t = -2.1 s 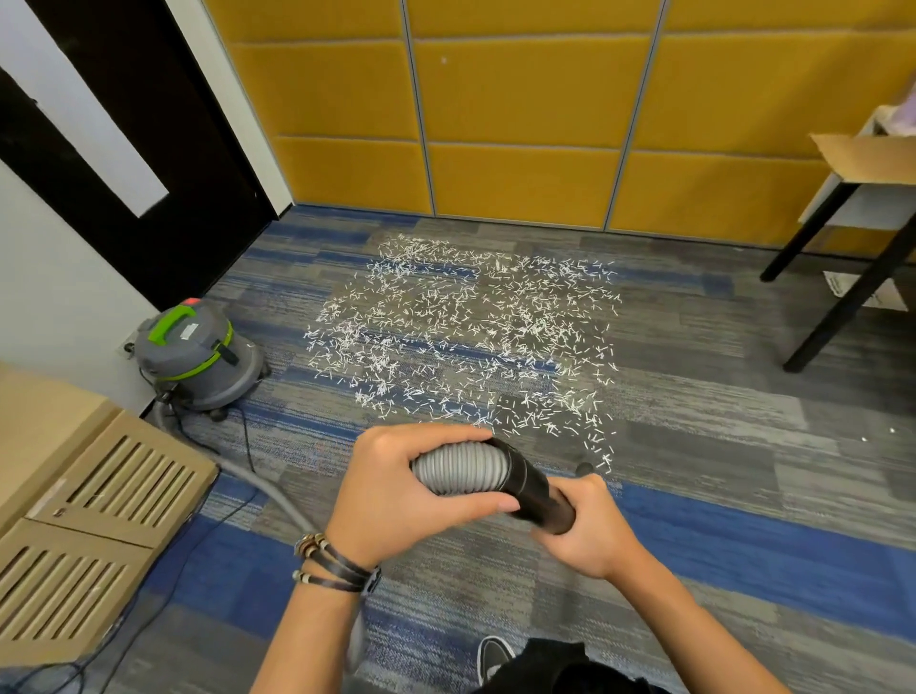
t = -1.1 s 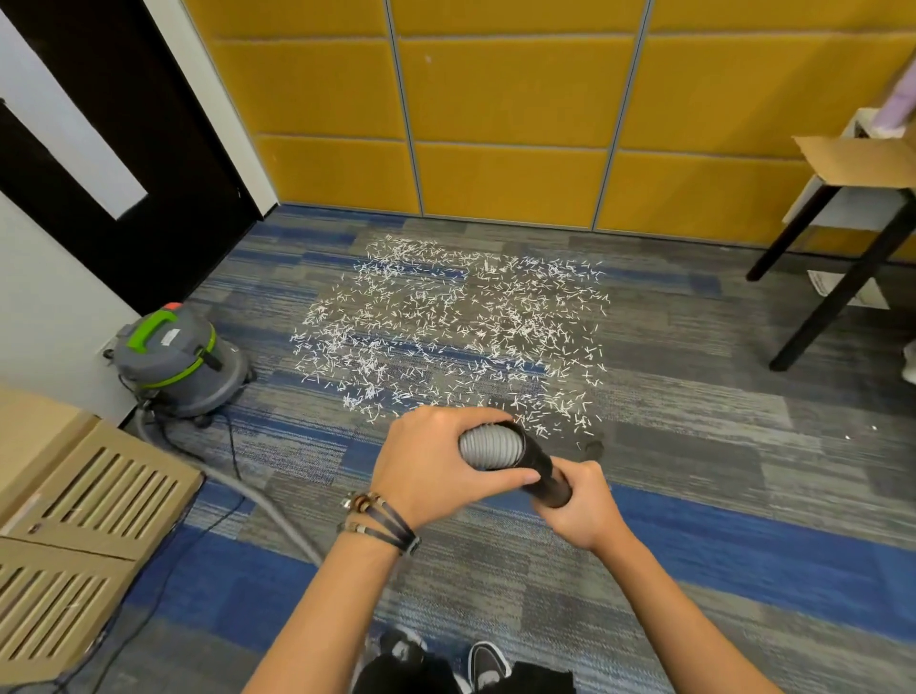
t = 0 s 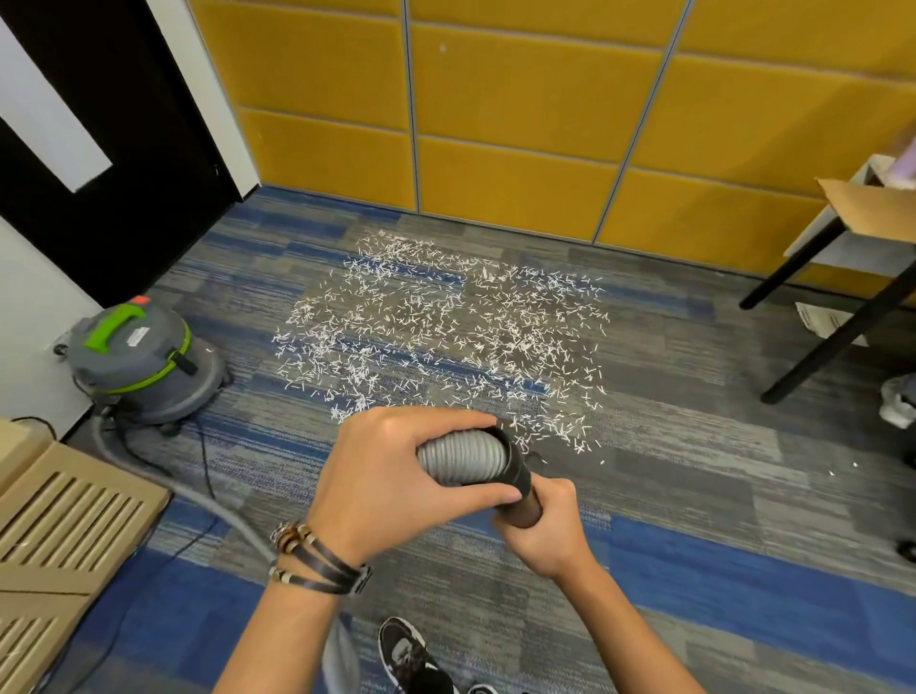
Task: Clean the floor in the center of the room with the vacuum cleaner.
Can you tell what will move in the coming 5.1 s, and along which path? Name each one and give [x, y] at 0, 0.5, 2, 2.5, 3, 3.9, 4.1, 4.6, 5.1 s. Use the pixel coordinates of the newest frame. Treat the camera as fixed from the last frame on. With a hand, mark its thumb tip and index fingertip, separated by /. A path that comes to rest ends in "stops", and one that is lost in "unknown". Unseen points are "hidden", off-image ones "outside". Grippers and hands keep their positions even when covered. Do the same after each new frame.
black vacuum wand with gray hose: [517, 479] [462, 452] [501, 360] [484, 355] [492, 413] [397, 457] [434, 467] [451, 457] [520, 427]
left hand: [520, 491]/[498, 419] [440, 454]/[436, 398] [486, 333]/[478, 297] [464, 322]/[458, 281] [466, 403]/[467, 355] [345, 461]/[346, 393] [381, 463]/[380, 402] [420, 452]/[411, 401] [499, 417]/[482, 369]
right hand: [500, 510]/[505, 508] [465, 481]/[472, 481] [502, 404]/[508, 400] [484, 405]/[489, 401] [497, 454]/[498, 449] [421, 496]/[423, 493] [458, 513]/[459, 506] [470, 491]/[471, 486] [532, 467]/[536, 464]

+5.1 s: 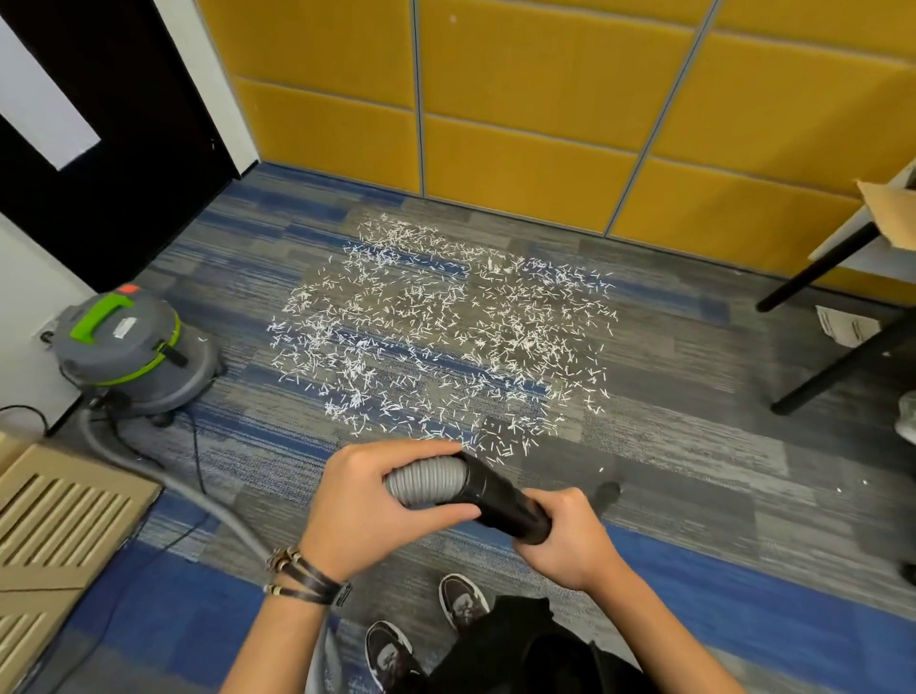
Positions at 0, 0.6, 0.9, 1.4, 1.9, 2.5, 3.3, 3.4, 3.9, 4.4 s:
black vacuum wand with gray hose: [505, 504] [466, 461] [373, 485] [148, 581] [80, 636] [57, 552] [112, 460] [106, 445] [107, 470] [127, 465]
left hand: [478, 513]/[462, 445] [449, 466]/[419, 399] [337, 487]/[303, 422] [28, 638]/outside outside outside outside outside outside [28, 498]/[26, 421]
right hand: [519, 536]/[523, 532] [475, 499]/[493, 499] [401, 522]/[421, 520] [211, 599]/[220, 595] [171, 635]/[168, 636] [136, 567]/[139, 567] [164, 495]/[173, 489] [159, 476]/[166, 474] [165, 499]/[162, 495] [176, 487]/[177, 486]

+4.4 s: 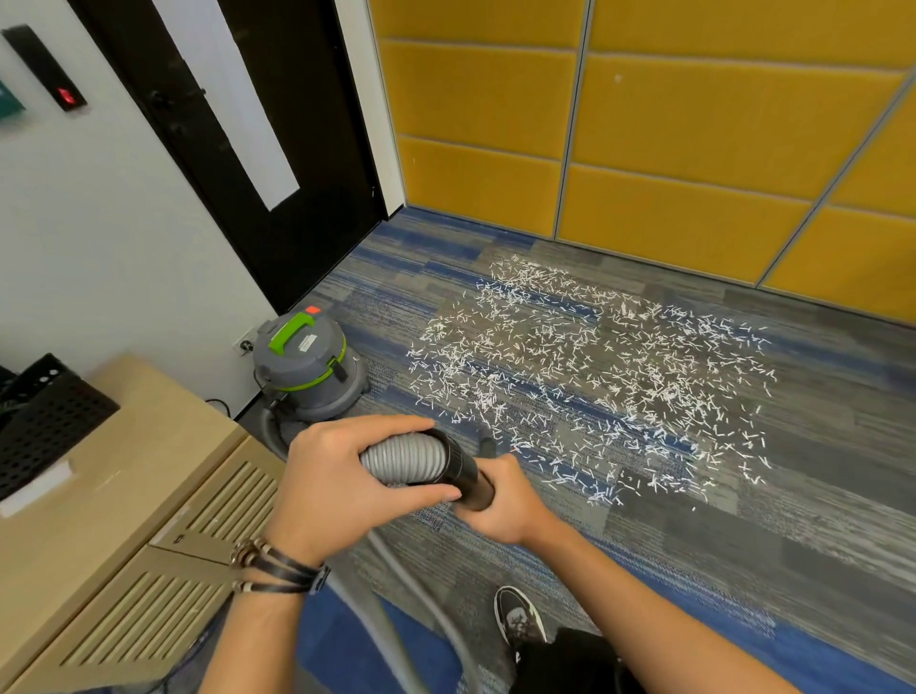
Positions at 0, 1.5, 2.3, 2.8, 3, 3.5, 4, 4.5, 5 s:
black vacuum wand with gray hose: [465, 472] [528, 622] [708, 668] outside outside outside outside outside outside
left hand: [458, 492]/[436, 423] [514, 684]/[484, 571] outside/[701, 633] outside outside outside outside outside outside
right hand: [461, 497]/[472, 498] [518, 637]/[536, 646] [662, 677]/[682, 680] outside outside outside outside outside outside

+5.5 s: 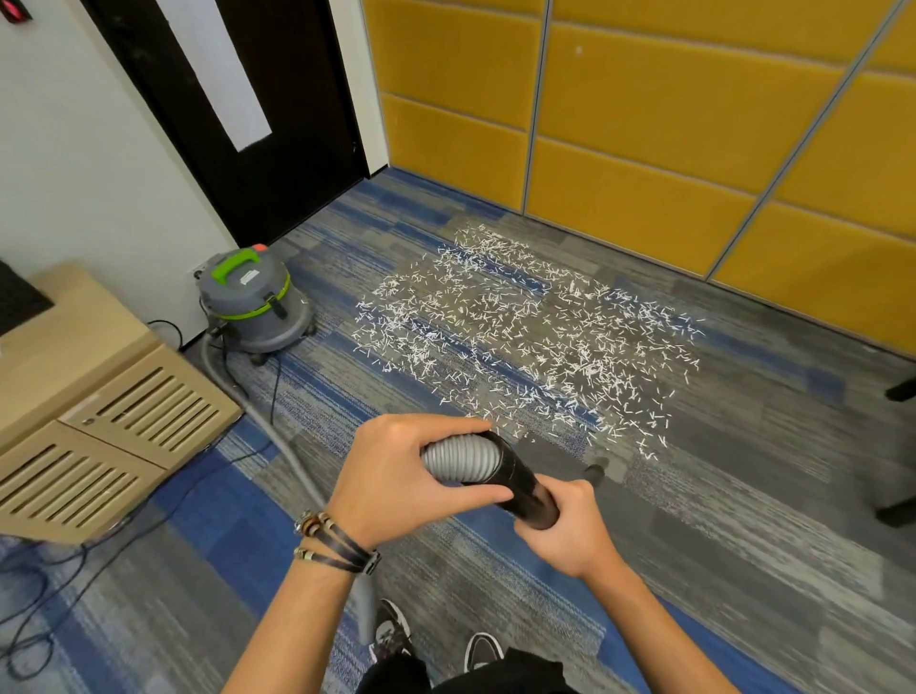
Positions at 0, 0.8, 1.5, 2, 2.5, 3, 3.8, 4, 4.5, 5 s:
black vacuum wand with gray hose: [522, 484] [288, 375] [235, 331] [226, 301] [257, 280] [261, 237] [196, 184] [169, 173] [138, 180] [129, 160]
left hand: [510, 491]/[494, 425] [238, 357]/[231, 311] [188, 323]/[182, 277] [173, 280]/[162, 241] [212, 255]/[212, 222] [232, 207]/[224, 181] [154, 152]/[146, 125] [129, 146]/[125, 121] [81, 148]/[86, 120] [83, 131]/[88, 105]
right hand: [522, 517]/[534, 516] [312, 419]/[320, 416] [254, 370]/[257, 369] [261, 347]/[266, 340] [278, 324]/[286, 320] [273, 285]/[276, 276] [218, 236]/[223, 228] [193, 221]/[187, 209] [157, 229]/[166, 225] [152, 208]/[148, 199]

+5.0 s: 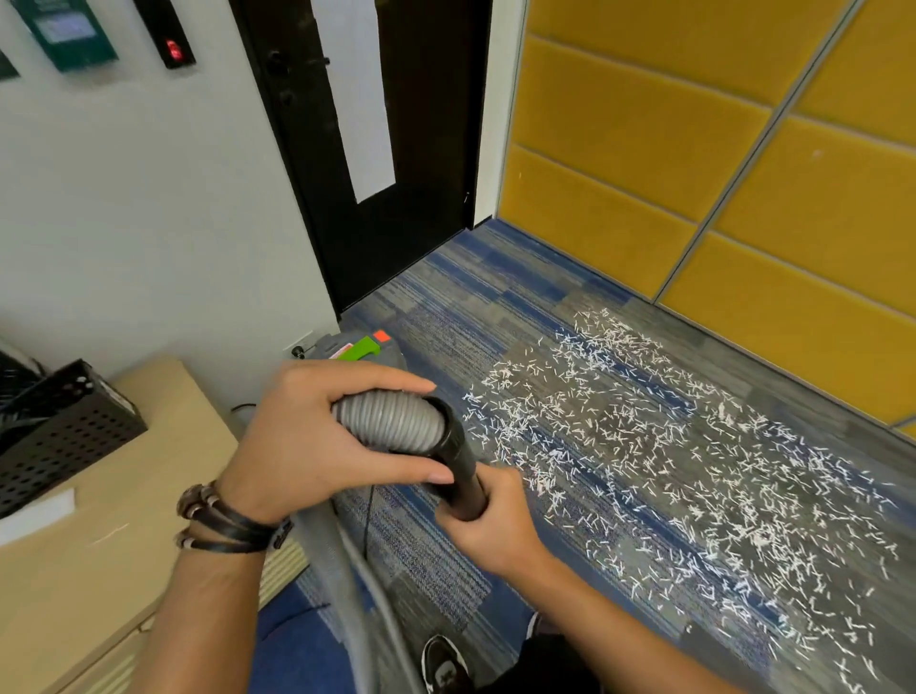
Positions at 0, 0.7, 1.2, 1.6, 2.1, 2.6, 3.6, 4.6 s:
black vacuum wand with gray hose: [458, 465] [451, 444] [464, 426] [475, 356] [503, 315] [527, 291] [551, 279] [506, 339]
left hand: [450, 483]/[435, 389] [441, 454]/[430, 382] [457, 430]/[440, 365] [469, 353]/[454, 297] [502, 296]/[482, 247] [529, 271]/[511, 227] [559, 257]/[543, 221] [516, 322]/[499, 283]
right hand: [441, 503]/[448, 503] [437, 479]/[451, 481] [442, 452]/[455, 455] [459, 396]/[471, 388] [480, 368]/[495, 354] [503, 340]/[513, 327] [518, 321]/[531, 316] [477, 376]/[489, 380]

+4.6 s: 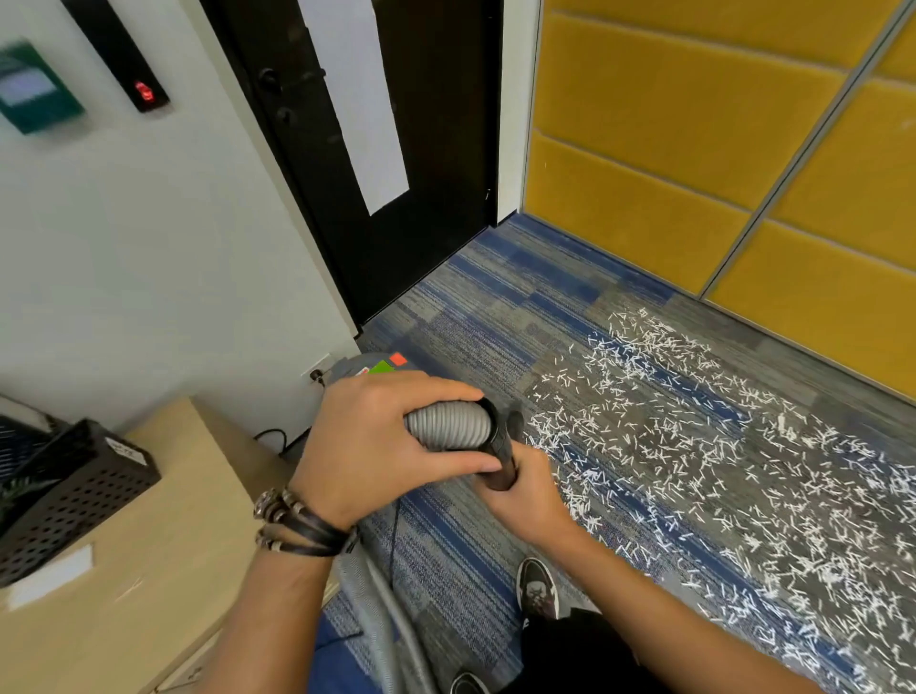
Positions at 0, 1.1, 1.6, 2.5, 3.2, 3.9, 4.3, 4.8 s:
black vacuum wand with gray hose: [499, 445] [468, 596] [482, 640] [489, 661] [594, 669] outside outside outside
left hand: [499, 460]/[481, 393] [439, 671]/[415, 563] outside/[446, 620] outside/[454, 636] outside/[601, 660] outside outside outside
right hand: [472, 470]/[486, 477] [461, 601]/[469, 611] [471, 652]/[489, 647] [479, 659]/[492, 679] [552, 652]/[576, 671] outside outside outside

